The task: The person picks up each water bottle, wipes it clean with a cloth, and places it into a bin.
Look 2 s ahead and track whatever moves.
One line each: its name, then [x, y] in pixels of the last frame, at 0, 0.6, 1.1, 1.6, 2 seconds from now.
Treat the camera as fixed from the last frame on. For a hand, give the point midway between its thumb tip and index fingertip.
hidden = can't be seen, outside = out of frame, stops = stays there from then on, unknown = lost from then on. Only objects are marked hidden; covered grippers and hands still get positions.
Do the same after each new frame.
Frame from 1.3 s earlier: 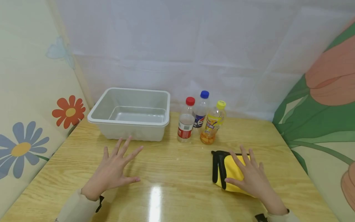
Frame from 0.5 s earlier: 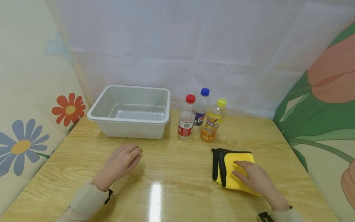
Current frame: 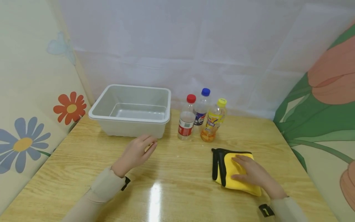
left hand: [160, 144] [173, 121] [180, 107] [187, 104] [191, 104]

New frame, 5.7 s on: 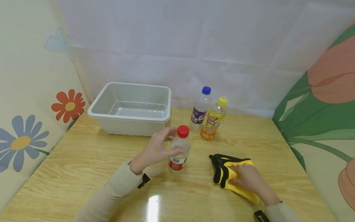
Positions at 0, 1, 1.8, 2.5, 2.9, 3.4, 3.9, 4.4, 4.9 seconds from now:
yellow cloth with black trim: [234, 175] [231, 168] [231, 152] [227, 147] [220, 146] [212, 144] [205, 143] [203, 144] [201, 145]
left hand: [184, 142] [179, 143] [177, 148] [181, 146] [182, 145] unknown
right hand: [232, 177] [234, 168] [237, 157] [234, 150] [228, 149] [219, 147] [212, 146] [208, 146] [204, 146]

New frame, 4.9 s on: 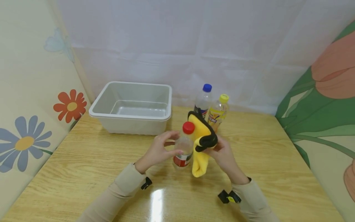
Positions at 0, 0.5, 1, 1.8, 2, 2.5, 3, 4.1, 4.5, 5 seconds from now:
yellow cloth with black trim: [201, 143] [200, 144] [199, 145] [198, 150] [198, 151] [197, 156] [202, 155] [211, 143] [212, 142] [213, 141]
right hand: [205, 144] [204, 147] [201, 148] [200, 153] [199, 155] [198, 159] [202, 155] [217, 149] stops

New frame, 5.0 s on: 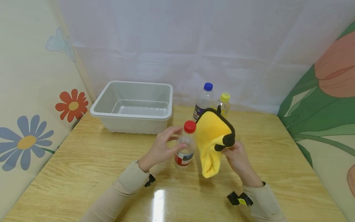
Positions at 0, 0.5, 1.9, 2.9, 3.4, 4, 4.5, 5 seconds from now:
yellow cloth with black trim: [214, 141] [210, 143] [201, 144] [199, 150] [198, 155] [203, 156] [207, 150] [209, 146]
right hand: [219, 146] [216, 151] [205, 148] [201, 152] [199, 156] [204, 155] [209, 151] [215, 150]

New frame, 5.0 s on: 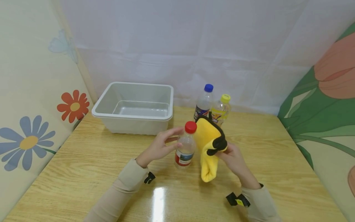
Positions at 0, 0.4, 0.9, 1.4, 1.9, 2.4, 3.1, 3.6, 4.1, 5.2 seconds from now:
yellow cloth with black trim: [210, 146] [210, 140] [207, 140] [204, 142] [202, 143] [201, 143] [200, 145] [199, 150] [198, 154] [203, 155]
right hand: [216, 150] [217, 147] [214, 147] [210, 149] [206, 147] [204, 145] [202, 147] [201, 151] [201, 155] [204, 155]

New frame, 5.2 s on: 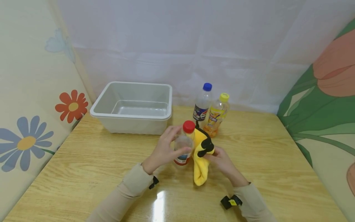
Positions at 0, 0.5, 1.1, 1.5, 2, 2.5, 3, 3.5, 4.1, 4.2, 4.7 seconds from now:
yellow cloth with black trim: [202, 154] [205, 149] [206, 144] [207, 140] [205, 138] [203, 138] [202, 139] [202, 141] [201, 144] [201, 144] [200, 147]
right hand: [203, 154] [209, 151] [212, 148] [213, 146] [210, 142] [209, 143] [206, 143] [205, 143] [205, 144] [204, 145] [204, 149]

